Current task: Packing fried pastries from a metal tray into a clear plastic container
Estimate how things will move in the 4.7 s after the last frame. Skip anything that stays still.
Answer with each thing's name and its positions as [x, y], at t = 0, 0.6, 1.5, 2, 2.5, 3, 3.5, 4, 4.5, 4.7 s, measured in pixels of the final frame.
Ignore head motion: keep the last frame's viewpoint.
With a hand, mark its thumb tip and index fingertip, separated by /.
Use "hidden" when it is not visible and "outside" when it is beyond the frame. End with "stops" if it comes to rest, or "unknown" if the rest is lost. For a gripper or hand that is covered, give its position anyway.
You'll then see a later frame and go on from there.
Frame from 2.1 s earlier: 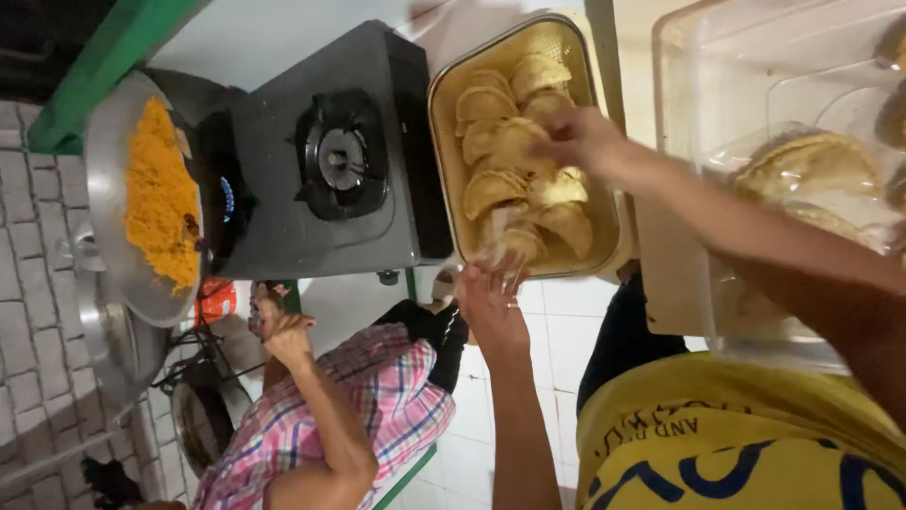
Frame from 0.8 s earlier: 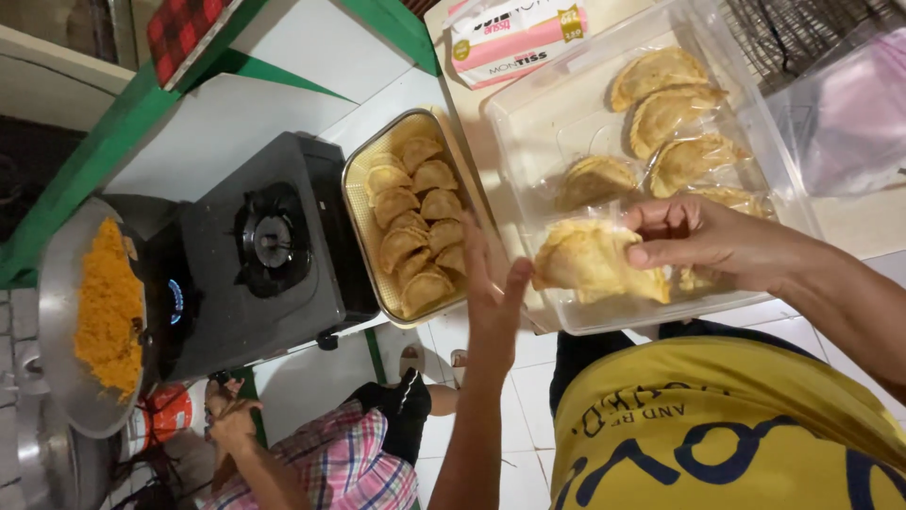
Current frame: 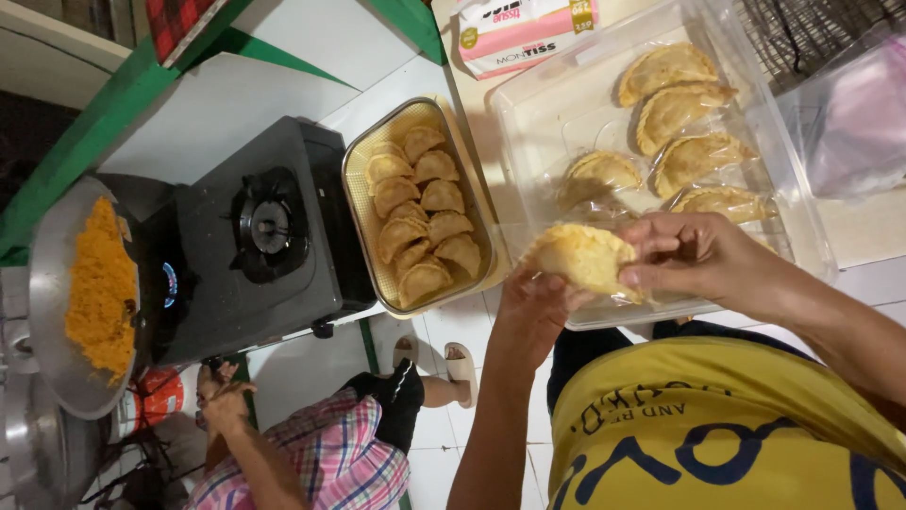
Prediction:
golden half-moon fried pastry: [583, 258] [585, 258] [589, 238] [580, 250] [591, 264] [601, 271] [621, 291] [636, 317] [652, 341] [655, 346]
small clear plastic bag: [559, 255] [579, 258] [593, 235] [587, 246] [591, 257] [601, 262] [616, 279] [630, 302] [643, 328] [651, 339]
left hand: [566, 284]/[570, 247] [574, 272]/[576, 249] [552, 253]/[563, 217] [554, 266]/[561, 227] [554, 270]/[585, 236] [560, 299]/[558, 251] [587, 281]/[598, 286] [610, 285]/[623, 298] [623, 315]/[632, 288] [627, 325]/[643, 335]
right hand: [629, 281]/[612, 239] [627, 287]/[629, 252] [659, 274]/[654, 261] [652, 289]/[644, 269] [632, 259]/[619, 244] [633, 248]/[615, 238] [627, 262]/[607, 253] [659, 285]/[636, 279] [668, 313]/[645, 324] [670, 324]/[649, 336]

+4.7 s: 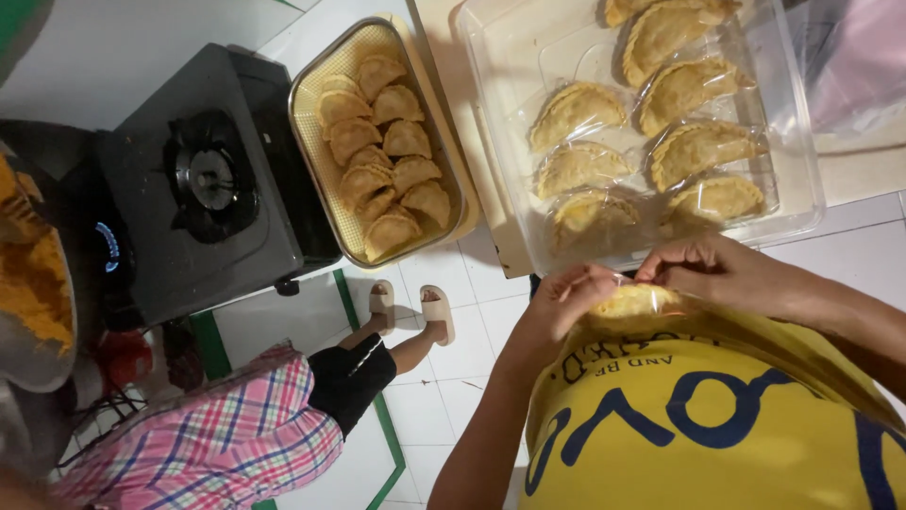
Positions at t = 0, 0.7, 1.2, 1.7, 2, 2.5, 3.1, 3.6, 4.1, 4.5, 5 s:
golden half-moon fried pastry: [636, 302] [611, 275] [591, 253] [560, 107] [552, 62] [559, 67] [550, 71] [547, 56] [538, 55] [554, 52] [558, 57]
small clear plastic bag: [631, 295] [611, 275] [591, 253] [560, 107] [555, 62] [562, 68] [553, 71] [547, 56] [538, 55] [557, 53] [562, 57]
left hand: [609, 284]/[624, 292] [589, 280]/[587, 261] [577, 251]/[573, 230] [534, 96]/[530, 97] [545, 48]/[542, 43] [559, 39]/[547, 46] [543, 46]/[535, 56] [551, 34]/[519, 42] [519, 54]/[519, 37] [557, 74]/[557, 31] [542, 80]/[554, 34]
right hand: [652, 277]/[629, 290] [655, 251]/[634, 244] [639, 238]/[609, 211] [677, 194]/[664, 160] [698, 201]/[686, 170] [598, 137]/[591, 104] [604, 122]/[587, 94] [572, 65]/[564, 35] [557, 65]/[550, 40] [596, 111]/[589, 65] [585, 112]/[584, 91]

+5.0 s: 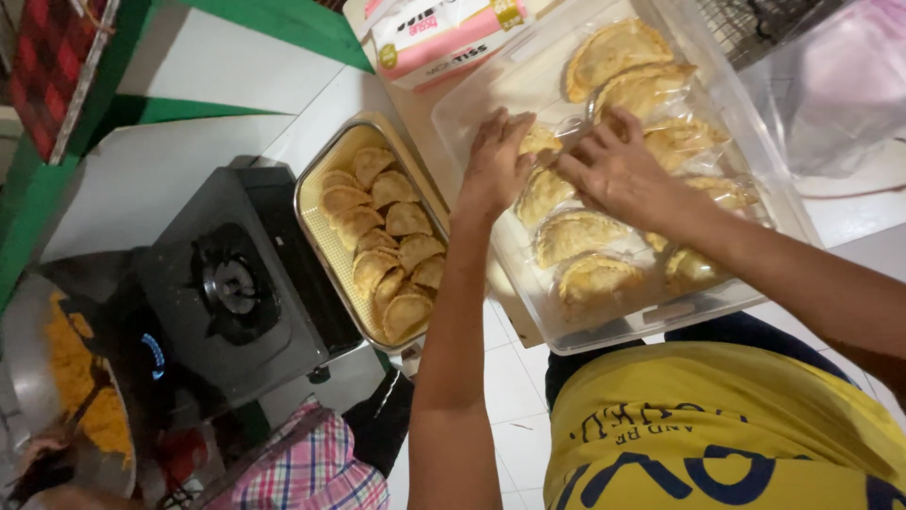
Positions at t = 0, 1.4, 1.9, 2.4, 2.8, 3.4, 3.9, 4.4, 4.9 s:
golden half-moon fried pastry: [539, 140] [511, 171] stops
small clear plastic bag: [544, 140] [513, 171] stops
small clear plastic bag: hidden [828, 94] [803, 111] [765, 136] [593, 264] [584, 271] [574, 312] [474, 317] [499, 304]
left hand: [529, 157]/[532, 117] [622, 303]/[622, 271] [638, 305]/[639, 280] [665, 319]/[646, 269] [595, 298]/[605, 278] [581, 315]/[581, 329] [542, 347]/[553, 308] [453, 348]/[463, 330] [479, 338]/[489, 322]
right hand: [574, 190]/[569, 172] [834, 48]/outside unknown

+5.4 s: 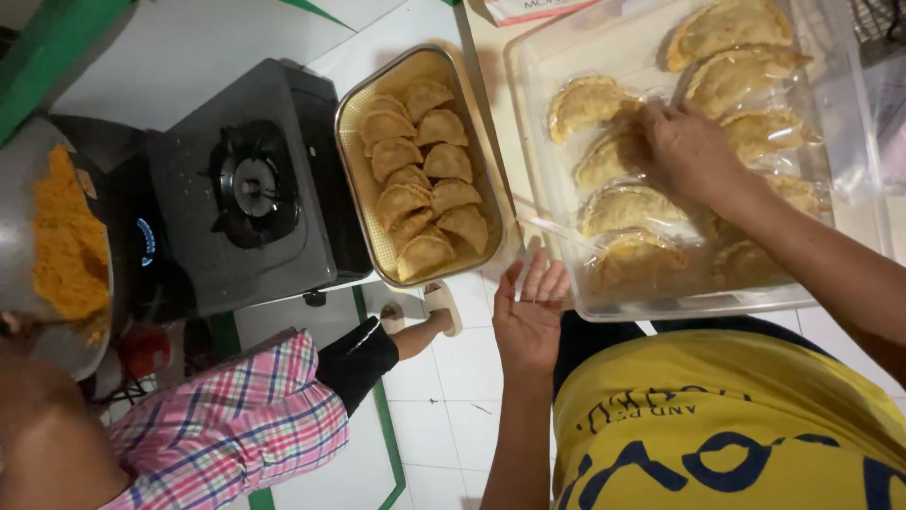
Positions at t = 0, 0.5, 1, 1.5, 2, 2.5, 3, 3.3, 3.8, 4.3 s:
golden half-moon fried pastry: [402, 203] [402, 203] [402, 203] [402, 203] [402, 203] [402, 203] [395, 210] [387, 196] [566, 196] [669, 191]
small clear plastic bag: [549, 248] [553, 252] [553, 251] [505, 273] [426, 291] [406, 287] [407, 299] [411, 303] [474, 242] [528, 227]
left hand: [506, 278]/[522, 267] [510, 277]/[525, 266] [512, 277]/[526, 266] [481, 288]/[482, 280] [414, 310]/[424, 307] [397, 300]/[402, 295] [399, 306]/[405, 304] [400, 304]/[408, 301] [452, 254]/[460, 244] [530, 233]/[532, 231]
right hand: [628, 145]/[645, 136] [596, 125]/[588, 72] [597, 143]/[574, 126] [467, 171]/[452, 160] [393, 210]/[400, 181] [403, 222]/[398, 185] [383, 201]/[396, 208] [394, 185]/[383, 185] [600, 174]/[619, 205] [708, 173]/[711, 190]

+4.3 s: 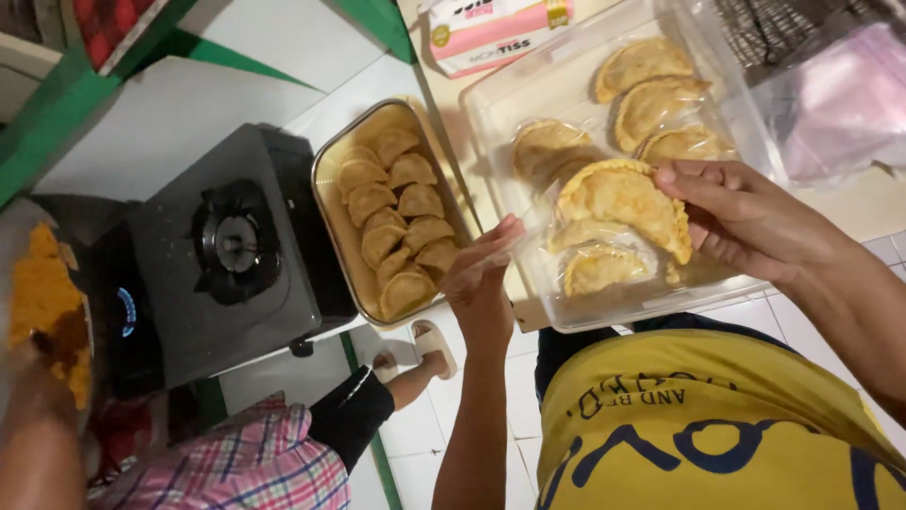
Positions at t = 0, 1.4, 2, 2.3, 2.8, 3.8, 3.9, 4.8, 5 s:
golden half-moon fried pastry: [626, 203] [620, 223] [627, 244] [619, 246] [612, 251] [604, 254] [602, 257] [592, 253] [589, 253]
small clear plastic bag: [503, 248] [551, 239] [592, 241] [598, 245] [599, 249] [593, 253] [594, 257] [590, 250] [590, 248]
left hand: [505, 253]/[507, 251] [554, 236]/[530, 197] [588, 259]/[607, 223] [549, 255]/[583, 204] [485, 259]/[578, 202] [586, 306]/[621, 276] [521, 279]/[610, 258] [499, 270]/[579, 207] [508, 269]/[571, 208]
right hand: [657, 183]/[662, 198] [658, 214]/[627, 205] [652, 229]/[633, 226] [656, 245]/[628, 218] [657, 253]/[627, 224] [656, 253]/[640, 232] [652, 255]/[638, 230] [656, 255]/[653, 254] [651, 252]/[653, 223]

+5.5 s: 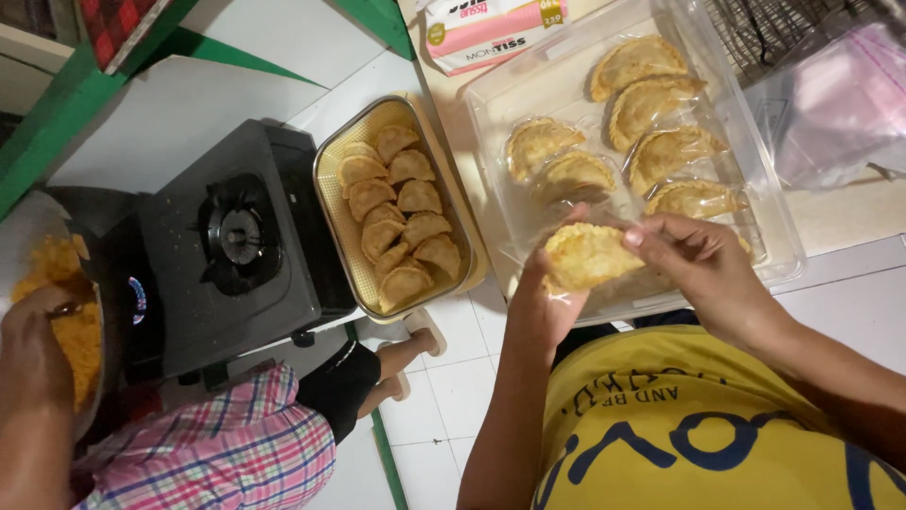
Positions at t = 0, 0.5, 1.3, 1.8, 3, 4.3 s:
golden half-moon fried pastry: [589, 255] [599, 265] [607, 274] [607, 276] [571, 181] [520, 101]
small clear plastic bag: [586, 252] [594, 254] [602, 260] [601, 262] [571, 178] [520, 101]
left hand: [545, 258]/[583, 217] [571, 253]/[581, 238] [574, 258]/[583, 247] [573, 253]/[579, 253] [544, 209]/[513, 184] [564, 157]/[536, 127]
right hand: [628, 242]/[611, 235] [637, 234]/[618, 230] [641, 236]/[628, 240] [650, 242]/[620, 233] [606, 164]/[597, 169] [545, 106]/[556, 81]

